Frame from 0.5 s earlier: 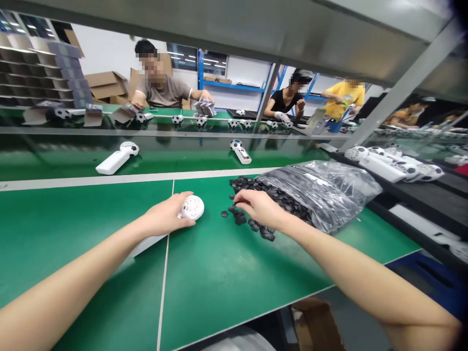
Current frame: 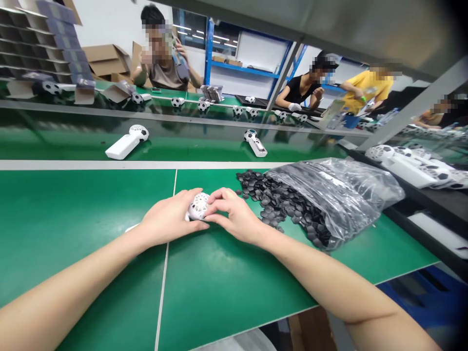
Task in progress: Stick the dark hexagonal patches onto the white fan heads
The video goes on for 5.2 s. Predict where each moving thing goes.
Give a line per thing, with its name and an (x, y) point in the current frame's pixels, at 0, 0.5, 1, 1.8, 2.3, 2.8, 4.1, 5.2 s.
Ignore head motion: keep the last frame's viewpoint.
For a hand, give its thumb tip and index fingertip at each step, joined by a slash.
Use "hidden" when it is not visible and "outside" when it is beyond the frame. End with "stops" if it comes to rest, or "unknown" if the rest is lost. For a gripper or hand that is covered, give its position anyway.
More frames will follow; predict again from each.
white handheld fan with soccer-ball head: (192, 210) (193, 210) (187, 214) (190, 209) (190, 209) (192, 208) (200, 201) (202, 201)
black polygonal patch: (228, 207) (214, 213) (199, 220) (192, 219) (191, 220) (192, 219) hidden hidden
black polygonal patch: hidden hidden (230, 201) (212, 219) (207, 220) (207, 221) (198, 228) (195, 228)
left hand: (206, 223)/(203, 193) (208, 218)/(206, 195) (189, 220)/(205, 197) (192, 222)/(209, 196) (214, 227)/(208, 201) (213, 226)/(207, 200) (213, 234)/(218, 209) (213, 230)/(215, 204)
right hand: (207, 219)/(207, 219) (202, 217)/(202, 195) (230, 201)/(230, 202) (215, 219)/(211, 221) (210, 221)/(211, 222) (209, 223)/(205, 197) (237, 207)/(236, 207) (212, 228)/(215, 226)

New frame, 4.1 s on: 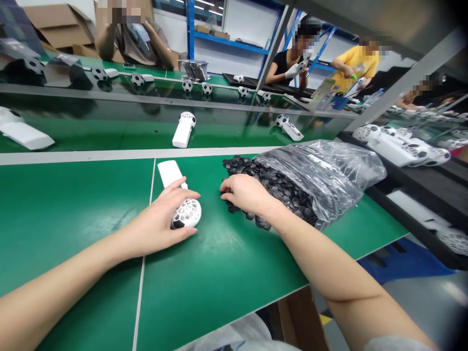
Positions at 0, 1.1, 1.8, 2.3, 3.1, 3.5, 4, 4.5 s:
white handheld fan with soccer-ball head: (180, 193) (182, 194) (183, 193) (177, 186) (189, 197) stops
black polygonal patch: (178, 223) (175, 223) (166, 214) (160, 207) hidden hidden hidden hidden
black polygonal patch: hidden (191, 221) (192, 221) (178, 208) (163, 219) hidden hidden hidden
black polygonal patch: hidden hidden hidden (226, 181) (186, 216) (180, 216) stops
left hand: (196, 228)/(201, 200) (196, 224)/(198, 196) (192, 223)/(199, 200) (182, 211)/(182, 187) (177, 222)/(188, 199) (186, 221)/(186, 200) (184, 217)/(186, 197) (181, 219)/(185, 196)
right hand: (224, 196)/(223, 196) (194, 223)/(196, 220) (190, 217)/(202, 209) (229, 190)/(228, 188) (190, 216)/(187, 221) (181, 216)/(184, 217) (180, 215)/(190, 200) (181, 212)/(189, 198)

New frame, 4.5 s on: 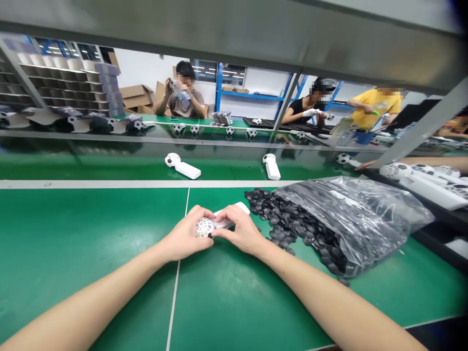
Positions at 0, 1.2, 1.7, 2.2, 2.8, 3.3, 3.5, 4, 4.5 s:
black polygonal patch: hidden (193, 238) (191, 237) (187, 219) (192, 210) stops
black polygonal patch: (211, 235) (209, 235) (207, 236) (199, 224) (203, 216) (204, 216) stops
right hand: (211, 234)/(217, 222) (224, 230)/(227, 205) (224, 233)/(228, 209) (220, 237)/(233, 219) (222, 236)/(234, 221) stops

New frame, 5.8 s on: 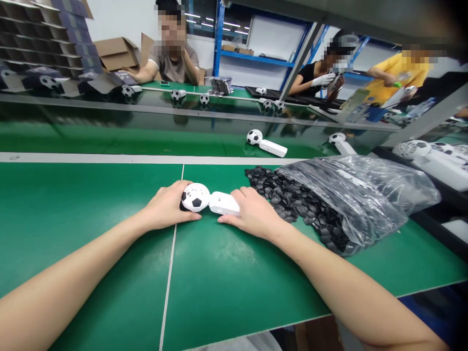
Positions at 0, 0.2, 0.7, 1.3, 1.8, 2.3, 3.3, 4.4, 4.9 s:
white handheld fan with soccer-ball head: (211, 200) (211, 201) (210, 201) (213, 198) (221, 194) (223, 192) (232, 179) (249, 137) (249, 137)
black polygonal patch: (184, 196) (184, 196) (184, 196) (187, 189) (197, 191) hidden hidden hidden hidden
black polygonal patch: (196, 202) (197, 203) (198, 202) (198, 196) (208, 183) hidden hidden hidden hidden
left hand: (202, 215)/(196, 187) (201, 215)/(196, 189) (202, 216)/(193, 194) (203, 211)/(196, 190) (200, 202)/(196, 177) (200, 202)/(197, 179) (201, 200)/(194, 180) (202, 199)/(198, 184) (203, 200)/(198, 188)

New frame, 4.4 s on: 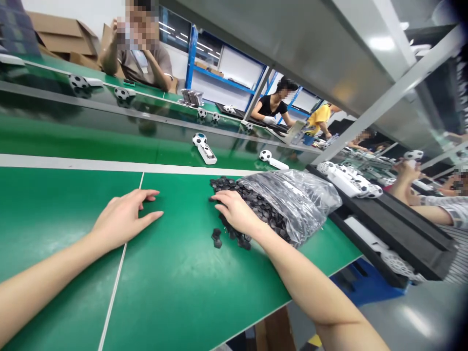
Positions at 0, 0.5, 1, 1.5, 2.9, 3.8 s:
left hand: (163, 211)/(159, 195) (163, 213)/(159, 199) (163, 211)/(159, 202) (163, 213)/(160, 204) stops
right hand: (217, 207)/(211, 200) (218, 207)/(212, 206) (214, 239)/(213, 227) (217, 214)/(213, 214) (214, 222)/(211, 220) (211, 222)/(206, 222)

